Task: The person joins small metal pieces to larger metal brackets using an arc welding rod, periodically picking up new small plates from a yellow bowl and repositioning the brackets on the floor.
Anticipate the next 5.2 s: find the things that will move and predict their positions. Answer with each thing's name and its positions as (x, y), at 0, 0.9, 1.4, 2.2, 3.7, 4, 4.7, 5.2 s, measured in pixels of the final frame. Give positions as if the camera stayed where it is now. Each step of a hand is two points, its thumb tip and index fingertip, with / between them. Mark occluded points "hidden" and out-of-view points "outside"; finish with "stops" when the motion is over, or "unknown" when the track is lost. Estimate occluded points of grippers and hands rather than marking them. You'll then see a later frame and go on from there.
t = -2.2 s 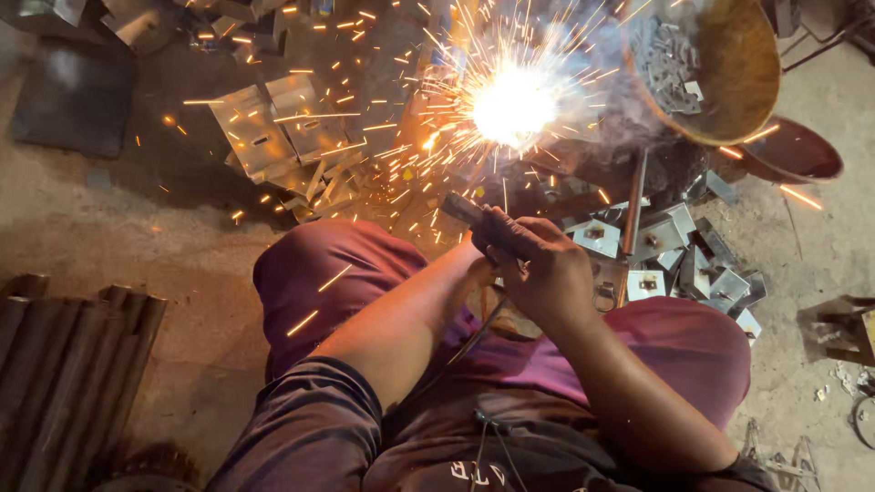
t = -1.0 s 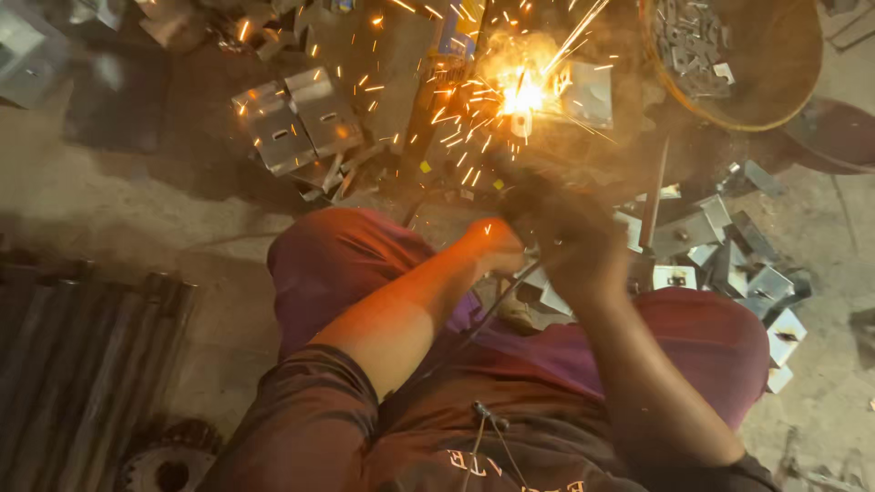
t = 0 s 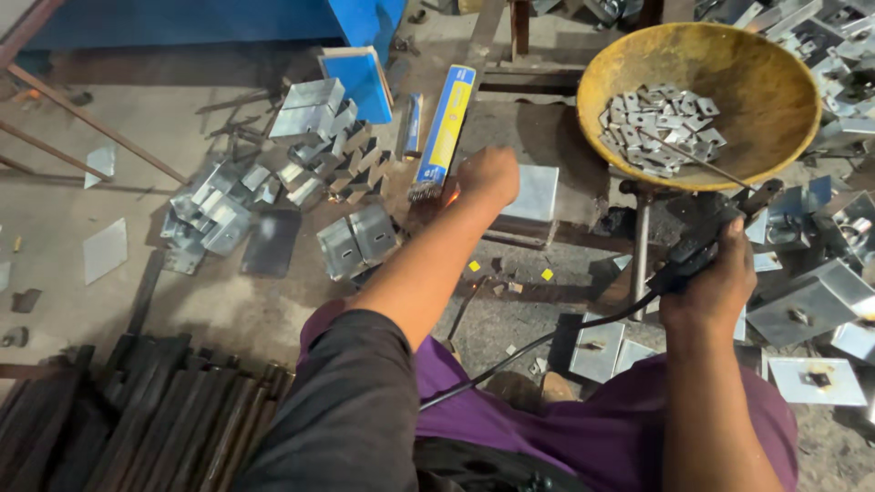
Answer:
black welding electrode holder with rod: (711, 239) (695, 239) (672, 233) (641, 231) (591, 261) (573, 274) (561, 272) (563, 271)
box-shaped steel bracket: (517, 193) (513, 218) (524, 200) (499, 201) stops
small steel tab with hole: hidden hidden hidden (460, 271) (474, 223) (478, 226) (478, 225) hidden
left hand: (503, 171)/(503, 171) (513, 217)/(491, 214) (522, 189)/(509, 180) (475, 275)/(471, 269) (463, 231)/(467, 233) (476, 232)/(477, 245) stops
right hand: (743, 219)/(716, 212) (694, 228)/(689, 224) (639, 240)/(674, 216) (614, 242)/(648, 217) (550, 293)/(591, 254) (533, 299)/(576, 260) (524, 298)/(562, 260) (528, 297)/(557, 262)

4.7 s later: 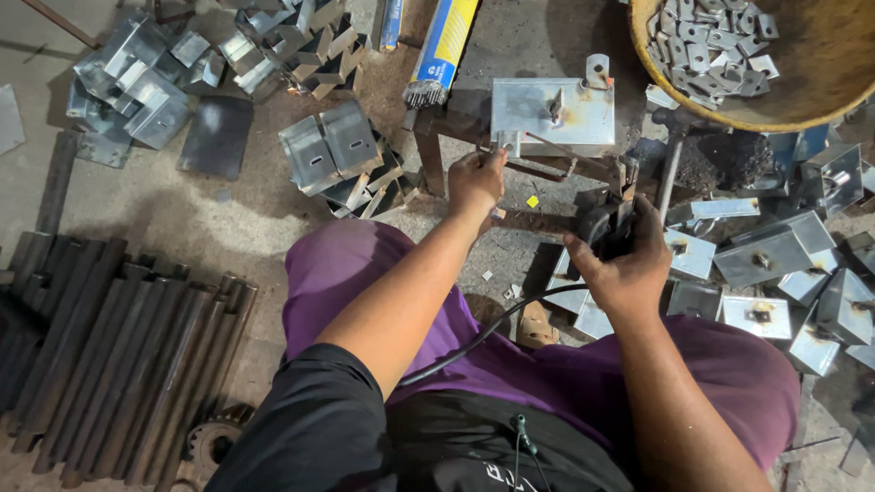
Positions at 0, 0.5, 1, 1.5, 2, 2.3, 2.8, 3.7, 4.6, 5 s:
black welding electrode holder with rod: (618, 210) (619, 209) (621, 206) (623, 207) (620, 208) (614, 212) (618, 207) (526, 213) (514, 202) (517, 198)
left hand: (501, 154)/(506, 171) (503, 156)/(503, 170) (504, 152)/(505, 163) (505, 155)/(505, 160) (504, 160)/(503, 161) (503, 160)/(505, 162) (502, 157)/(508, 161) (578, 265)/(572, 263) (583, 272)/(576, 267) (578, 273)/(571, 268)
right hand: (569, 236)/(619, 196) (573, 234)/(613, 197) (583, 231)/(612, 198) (589, 229)/(614, 206) (577, 231)/(617, 192) (575, 238)/(604, 202) (602, 224)/(613, 199) (518, 228)/(527, 199) (519, 218)/(519, 189) (518, 215)/(522, 184)

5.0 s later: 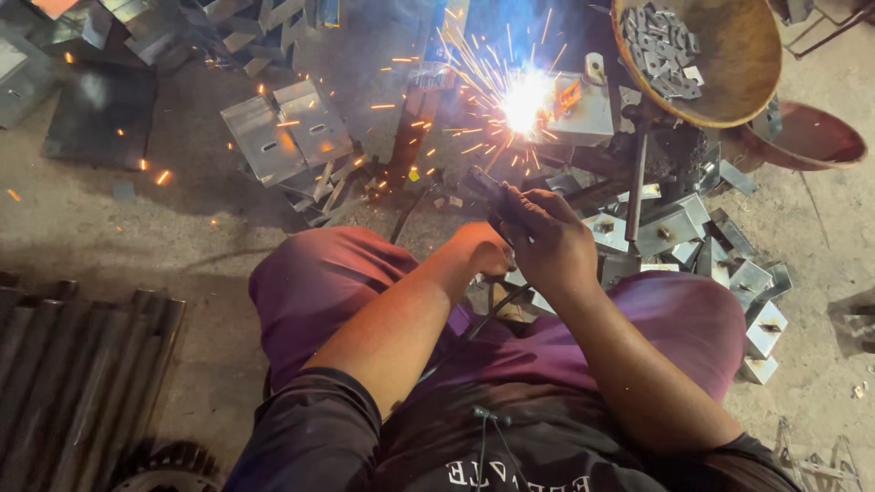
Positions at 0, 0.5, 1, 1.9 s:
black welding electrode holder with rod: (500, 201) (504, 200) (506, 188) (655, 396)
box-shaped steel bracket: (561, 108) (561, 108) (561, 108) (594, 132)
left hand: (511, 269)/(501, 264) (496, 265)/(489, 261) (478, 268)/(473, 250) (509, 150)/(516, 160)
right hand: (501, 217)/(506, 187) (499, 211)/(503, 187) (505, 212)/(512, 182) (671, 381)/(655, 381)

